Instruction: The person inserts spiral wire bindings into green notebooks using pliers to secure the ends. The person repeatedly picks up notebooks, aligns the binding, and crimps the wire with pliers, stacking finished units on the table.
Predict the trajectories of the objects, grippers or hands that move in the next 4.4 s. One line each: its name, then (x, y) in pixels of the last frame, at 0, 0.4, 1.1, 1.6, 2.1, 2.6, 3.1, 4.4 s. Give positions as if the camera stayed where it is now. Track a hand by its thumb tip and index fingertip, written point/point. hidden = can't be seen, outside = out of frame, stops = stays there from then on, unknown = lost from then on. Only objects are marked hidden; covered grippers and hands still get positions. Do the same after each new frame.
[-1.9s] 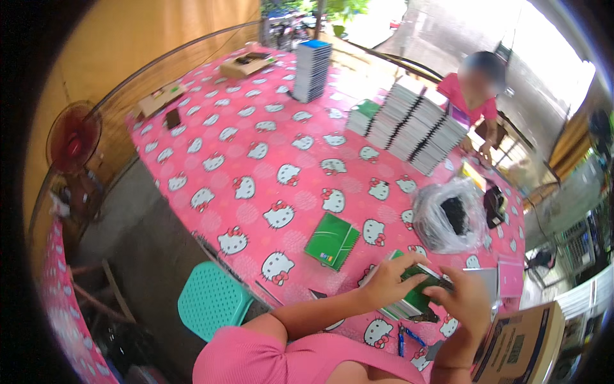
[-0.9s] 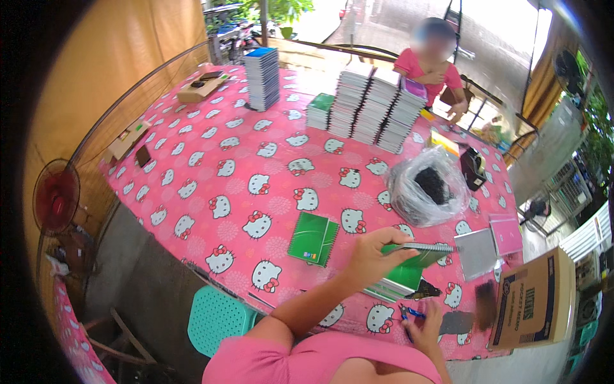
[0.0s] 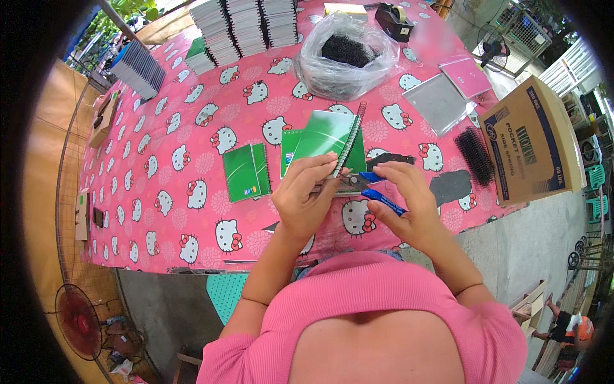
blue-handled pliers: (374, 188) (366, 211) (386, 133) (394, 132) (394, 130) (392, 127) (384, 145) (403, 183)
green pocket notebook: (324, 144) (325, 152) (332, 141) (332, 141) (334, 141) (333, 141) (332, 140) (244, 179)
green pocket notebook: (296, 152) (296, 152) (296, 152) (296, 152) (296, 152) (296, 152) (296, 152) (323, 153)
left hand: (333, 174)/(330, 167) (337, 198)/(336, 186) (355, 165)/(358, 141) stops
right hand: (372, 203)/(380, 170) (378, 215)/(363, 205) (384, 147)/(384, 123) (389, 145)/(400, 130) (392, 143)/(399, 124) (394, 139)/(403, 120) (389, 147)/(391, 150) (452, 149)/(461, 145)

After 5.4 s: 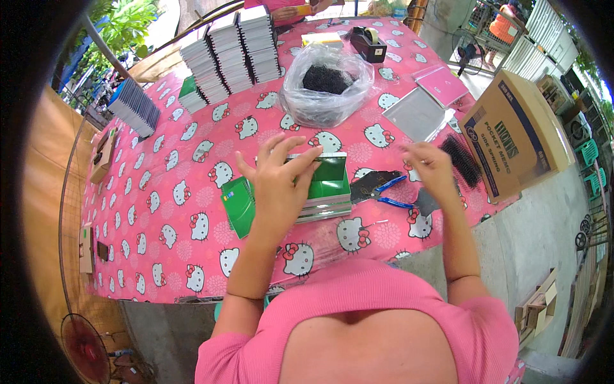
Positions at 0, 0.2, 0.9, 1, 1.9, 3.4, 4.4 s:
green pocket notebook: (317, 175) (314, 175) (314, 173) (314, 172) (318, 174) (309, 173) (298, 173)
black spiral wire coil: (408, 150) (364, 158) (357, 156) (353, 156) (329, 157) (314, 151) (308, 156)
left hand: (315, 165)/(313, 153) (326, 167)/(318, 157) (328, 164)/(317, 152) (327, 165)/(317, 152) (324, 168)/(316, 157) (312, 161)/(300, 127) (294, 171)/(286, 158)
right hand: (406, 158)/(404, 147) (369, 165)/(365, 148) (357, 162)/(352, 151) (356, 160)/(353, 143) (337, 160)/(343, 153) (328, 177)/(335, 156) (316, 165)/(322, 146)

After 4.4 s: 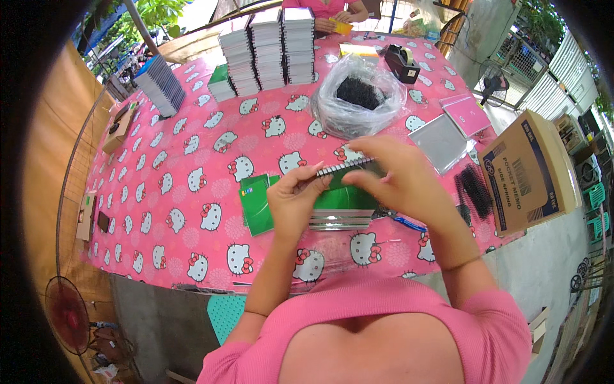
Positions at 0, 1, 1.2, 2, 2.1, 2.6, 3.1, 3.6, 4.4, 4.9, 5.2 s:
blue-handled pliers: (405, 221) (378, 224) (371, 239) (397, 231) stops
green pocket notebook: (336, 182) (340, 181) (340, 181) (264, 199) stops
green pocket notebook: (343, 201) (343, 201) (343, 201) (343, 201) (343, 201) (344, 188) (357, 187) (357, 181) (358, 186) stops
black spiral wire coil: (342, 166) (363, 180) (363, 182) (285, 196) hidden hidden hidden hidden hidden hidden hidden
black spiral wire coil: hidden hidden hidden hidden hidden (470, 191) (405, 178) (394, 170) (377, 171) (373, 175) (373, 176)
left hand: (325, 179)/(320, 164) (349, 209)/(348, 203) (345, 208)/(342, 208) (278, 172)/(272, 163) (329, 157)/(329, 142) (354, 175)/(354, 162) (358, 175)/(357, 162) (364, 172)/(361, 160) (362, 179)/(362, 166) (365, 182)/(365, 165) (369, 185)/(365, 167)
right hand: (352, 177)/(360, 160) (371, 235)/(378, 212) (377, 229)/(362, 233) (452, 198)/(464, 193) (458, 200)/(468, 197) (466, 196)/(469, 190) (407, 187)/(407, 175) (389, 177)/(388, 164) (375, 177)/(385, 166) (382, 174)/(386, 174) (388, 190)/(394, 179)

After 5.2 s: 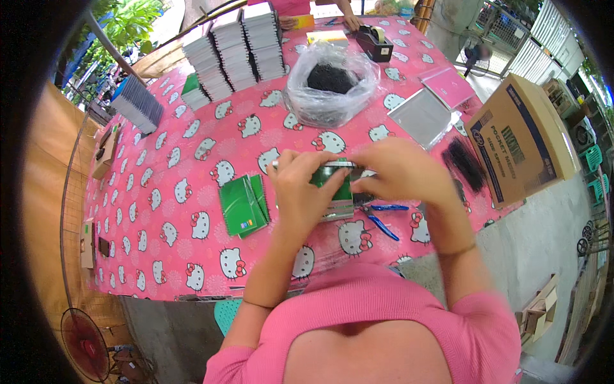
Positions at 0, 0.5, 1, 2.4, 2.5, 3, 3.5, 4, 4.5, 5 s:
blue-handled pliers: (381, 217) (381, 217) (381, 217) (366, 210) (375, 218) (365, 215) (367, 213) (357, 232) (373, 153) (377, 154)
green pocket notebook: (321, 180) (321, 174) (318, 179) (323, 167) (302, 164) (315, 173) (319, 172) (321, 176) stops
black spiral wire coil: (341, 164) (333, 159) (321, 163) (332, 154) (314, 148) (339, 171) (343, 172) (346, 176) stops
left hand: (340, 174)/(331, 157) (342, 169)/(329, 134) (330, 173)/(315, 129) (303, 176)/(293, 163) (302, 170)/(288, 160) (326, 201)/(330, 191) (330, 207)/(332, 198) (330, 214)/(332, 205) (346, 181)/(344, 160) (345, 184)/(345, 164)
right hand: (358, 177)/(364, 164) (358, 184)/(356, 165) (340, 184)/(350, 167) (357, 220)/(361, 200) (370, 223)/(376, 204) (364, 227)/(370, 200) (366, 226)/(369, 201) (363, 225)/(350, 234) (375, 164)/(374, 144) (376, 167)/(381, 145)

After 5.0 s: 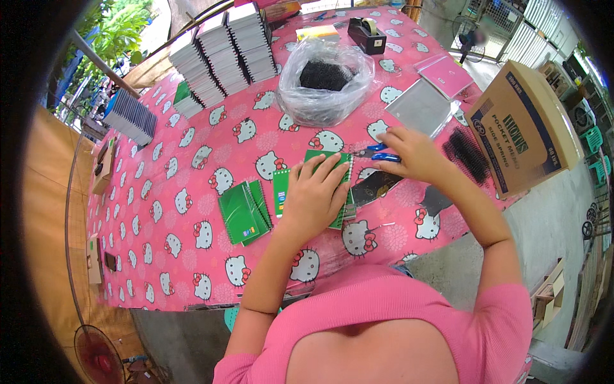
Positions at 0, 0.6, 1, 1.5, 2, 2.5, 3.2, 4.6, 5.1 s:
blue-handled pliers: (377, 153) (382, 151) (381, 165) (387, 216) stops
green pocket notebook: (323, 180) (323, 181) (323, 182) (324, 176) (286, 192) (249, 211) (241, 215) stops
green pocket notebook: (282, 191) (282, 191) (282, 191) (282, 191) (282, 191) (282, 191) (322, 190) (332, 194) (329, 198)
black spiral wire coil: (349, 178) (348, 180) (348, 182) (347, 176) (295, 183) (264, 205) hidden (256, 209) (256, 209)
black spiral wire coil: hidden hidden hidden hidden hidden (456, 145) (391, 64) (374, 171) (367, 173)
right hand: (377, 166)/(380, 143) (382, 162)/(386, 140) (373, 160)/(388, 165) (399, 178)/(410, 167) (451, 160)/(449, 152) (455, 157)/(451, 152) (388, 62)/(388, 56) (381, 177)/(375, 162) (370, 180)/(366, 169)

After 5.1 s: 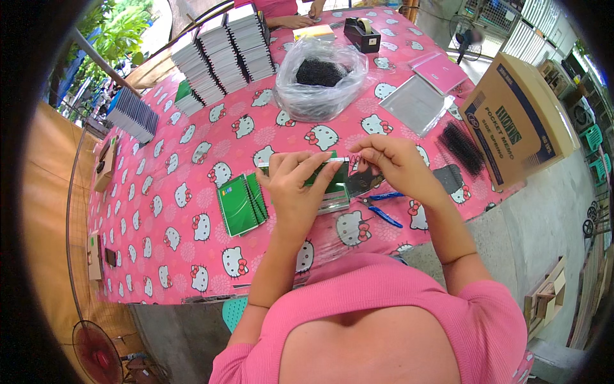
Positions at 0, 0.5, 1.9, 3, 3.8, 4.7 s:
blue-handled pliers: (380, 205) (380, 205) (380, 205) (380, 205) (380, 205) (353, 216)
green pocket notebook: (315, 175) (313, 175) (309, 172) (292, 179) (312, 167) (312, 169)
black spiral wire coil: (357, 159) (343, 159) (321, 161) (288, 164) (323, 158) (336, 166)
left hand: (333, 167)/(324, 154) (329, 170)/(325, 154) (328, 169)/(315, 137) (293, 172)/(281, 156) (298, 174)/(287, 167) (324, 197)/(323, 192)
right hand: (360, 166)/(356, 156) (342, 160)/(345, 149) (341, 182)/(344, 165) (313, 196)/(313, 167) (365, 189)/(368, 159) (359, 211)/(349, 211)

